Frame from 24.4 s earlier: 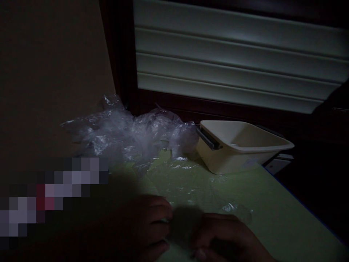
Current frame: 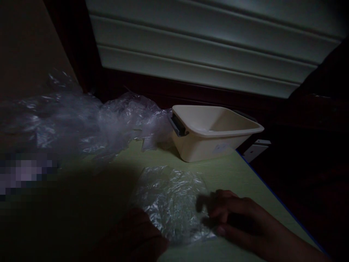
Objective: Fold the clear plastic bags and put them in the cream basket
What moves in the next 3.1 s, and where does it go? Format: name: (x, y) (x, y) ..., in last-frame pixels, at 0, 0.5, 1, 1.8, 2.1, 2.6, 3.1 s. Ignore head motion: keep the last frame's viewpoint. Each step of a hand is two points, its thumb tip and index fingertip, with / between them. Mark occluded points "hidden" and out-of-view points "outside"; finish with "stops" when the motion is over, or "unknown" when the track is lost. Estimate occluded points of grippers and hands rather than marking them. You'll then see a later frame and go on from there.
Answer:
clear plastic bag: (174, 204) (177, 206) (176, 200) (172, 199) (166, 203) (143, 219) (131, 226)
left hand: (157, 258)/(169, 248) (164, 248)/(168, 243) unknown
right hand: (215, 226)/(211, 223) (215, 229)/(213, 243) (194, 253)/(172, 233) outside/(174, 237) outside/(172, 240) (169, 248)/(160, 242) (166, 196)/(162, 203)

